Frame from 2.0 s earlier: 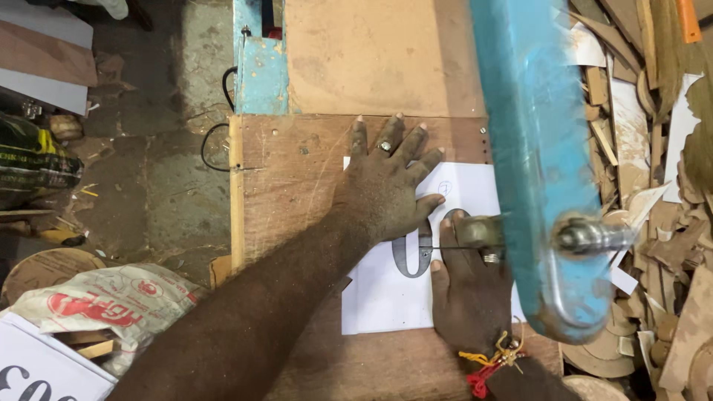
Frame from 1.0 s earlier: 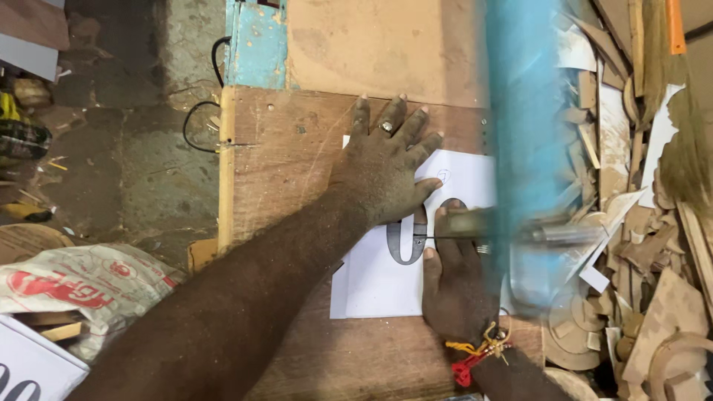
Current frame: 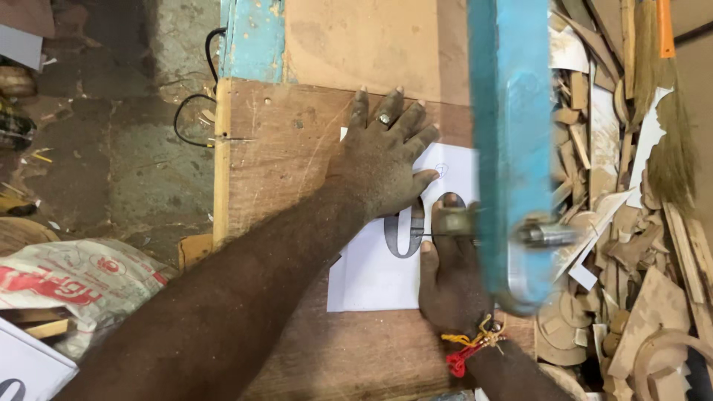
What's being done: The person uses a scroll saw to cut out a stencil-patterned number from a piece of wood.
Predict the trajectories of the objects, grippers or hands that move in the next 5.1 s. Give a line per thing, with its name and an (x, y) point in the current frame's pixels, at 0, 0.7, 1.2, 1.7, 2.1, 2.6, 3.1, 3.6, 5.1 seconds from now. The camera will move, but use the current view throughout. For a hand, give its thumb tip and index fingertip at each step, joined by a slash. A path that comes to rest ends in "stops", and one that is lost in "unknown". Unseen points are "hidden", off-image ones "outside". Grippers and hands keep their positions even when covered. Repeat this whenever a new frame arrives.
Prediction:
board with white 004 paper stencil: (438, 228) (448, 230) (444, 227) (444, 225) (443, 224) (439, 223) (438, 221) (431, 218) (435, 214)
left hand: (436, 173)/(432, 125) (434, 178)/(426, 128) (435, 171)/(426, 124) (435, 170)/(426, 123) (434, 167)/(426, 120) (433, 165)/(424, 117) (432, 163)/(422, 114) (425, 160)/(416, 108) (420, 156)/(406, 106)
right hand: (429, 246)/(439, 205) (436, 248)/(444, 208) (437, 244)/(444, 203) (438, 242)/(443, 202) (435, 242)/(443, 203) (434, 243)/(440, 204) (435, 242)/(441, 199) (426, 240)/(432, 197) (433, 233)/(430, 193)

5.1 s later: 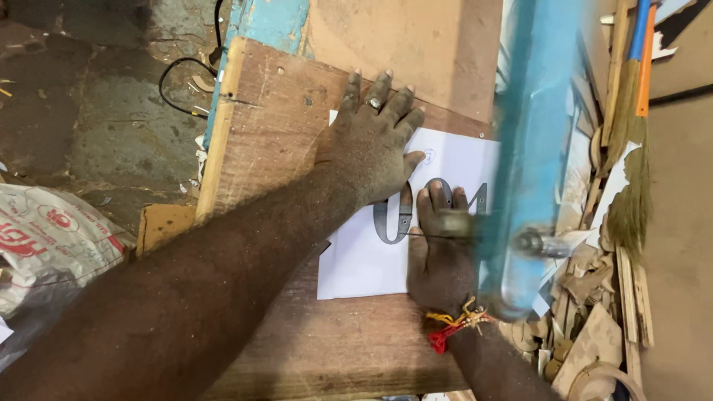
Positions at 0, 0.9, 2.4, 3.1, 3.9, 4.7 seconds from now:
board with white 004 paper stencil: (426, 214) (424, 201) (394, 181) (381, 176) (370, 169) (359, 176)
left hand: (422, 154)/(415, 104) (415, 154)/(404, 98) (379, 211)/(396, 156) (374, 222)/(379, 162) (358, 293)/(377, 201) (375, 294)/(368, 205)
right hand: (421, 233)/(424, 193) (419, 222)/(421, 183) (406, 204)/(394, 172) (447, 146)/(402, 134) (390, 179)/(363, 145) (381, 175)/(351, 143)

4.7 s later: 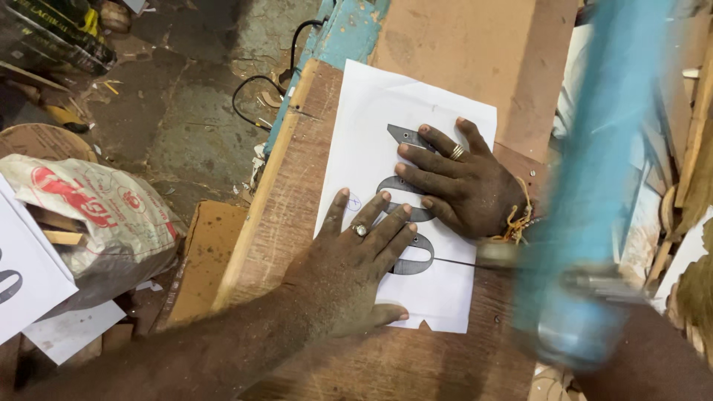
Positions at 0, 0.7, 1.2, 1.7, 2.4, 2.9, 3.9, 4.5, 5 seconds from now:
board with white 004 paper stencil: (403, 197) (399, 201) (394, 206) (390, 222) (380, 230) (396, 224) (399, 220) (394, 222) (390, 223)
left hand: (403, 315)/(408, 227) (414, 319)/(408, 233) (422, 320)/(407, 232) (392, 274)/(424, 199) (410, 272)/(420, 203) (406, 260)/(433, 199) (406, 259)/(442, 200) (415, 259)/(435, 198) (417, 261)/(432, 195)
right hand: (425, 199)/(400, 165) (422, 194)/(395, 164) (453, 229)/(467, 192) (461, 243)/(476, 208) (462, 242)/(478, 207) (458, 252)/(486, 219) (459, 258)/(484, 226) (470, 251)/(485, 221) (466, 249)/(481, 213)

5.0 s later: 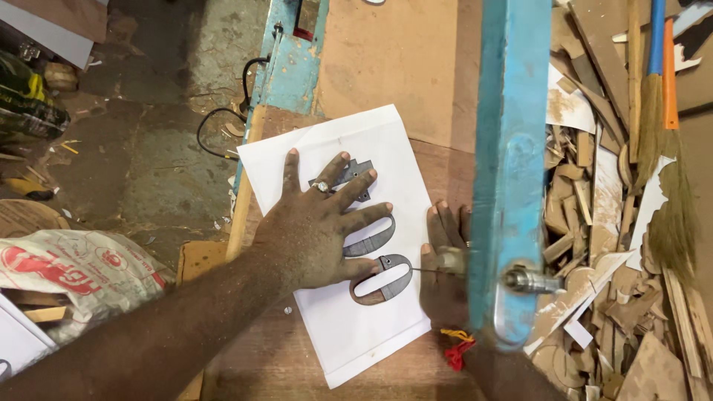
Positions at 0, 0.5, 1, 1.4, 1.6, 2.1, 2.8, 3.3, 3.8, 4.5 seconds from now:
board with white 004 paper stencil: (353, 237) (352, 238) (350, 238) (344, 242) (338, 241) (335, 245) (341, 257) (347, 267) stops
left hand: (380, 269)/(387, 205) (382, 267)/(384, 205) (380, 265)/(379, 204) (376, 269)/(374, 206) (379, 275)/(388, 213) (385, 278)/(397, 222) (390, 283)/(395, 224) (392, 284)/(385, 225) (394, 281)/(387, 222) (394, 275)/(386, 221)
right hand: (428, 249)/(436, 214) (427, 243)/(433, 209) (427, 236)/(427, 201) (433, 230)/(440, 200) (432, 228)/(437, 198) (432, 222)/(436, 190) (430, 219)/(433, 183) (427, 215)/(422, 182) (424, 208)/(421, 177) (425, 197)/(421, 169)

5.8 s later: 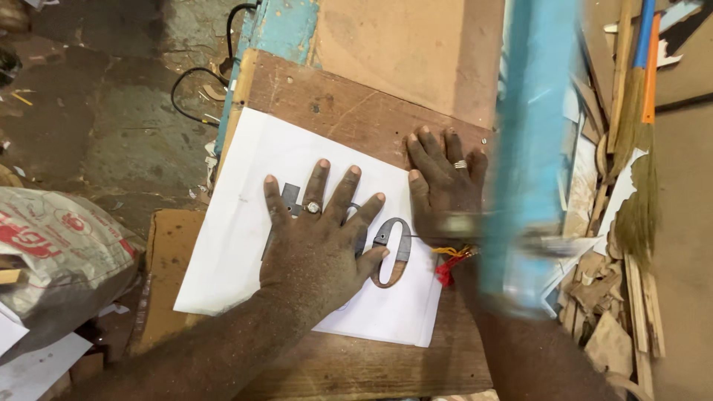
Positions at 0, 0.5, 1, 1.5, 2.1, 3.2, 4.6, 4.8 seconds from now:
right hand: (416, 175)/(413, 139) (414, 173)/(410, 139) (413, 173)/(410, 138) (413, 171)/(409, 136) (413, 168)/(408, 133) (414, 165)/(408, 130) stops

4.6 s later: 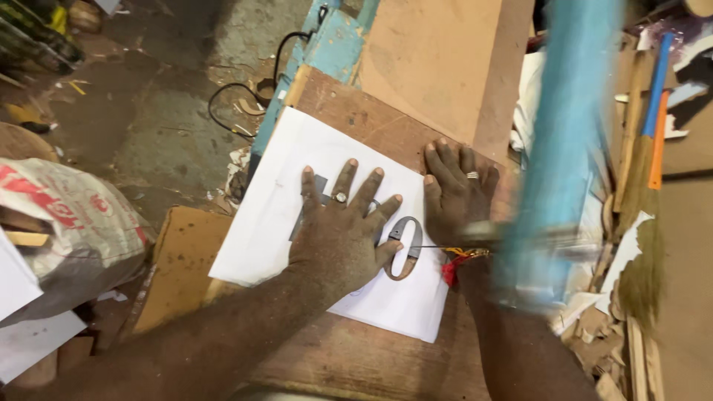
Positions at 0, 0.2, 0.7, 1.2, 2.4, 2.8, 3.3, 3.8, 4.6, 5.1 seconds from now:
board with white 004 paper stencil: (348, 226) (346, 224) (351, 221) (359, 212) (412, 192) (412, 192) (410, 188) stops
left hand: (399, 244)/(398, 191) (398, 245)/(395, 193) (386, 246)/(386, 204) (391, 231)/(394, 192) (406, 218)/(414, 174) (404, 207)/(416, 172) (404, 206)/(413, 170) (403, 203)/(416, 167) stops
right hand: (428, 178)/(430, 147) (430, 178)/(431, 147) (430, 181)/(431, 148) (431, 214)/(438, 181) (415, 253)/(433, 221) (417, 249)/(436, 217) (419, 245)/(434, 212) (417, 245)/(432, 213) (416, 241)/(433, 209) (415, 240)/(434, 207)

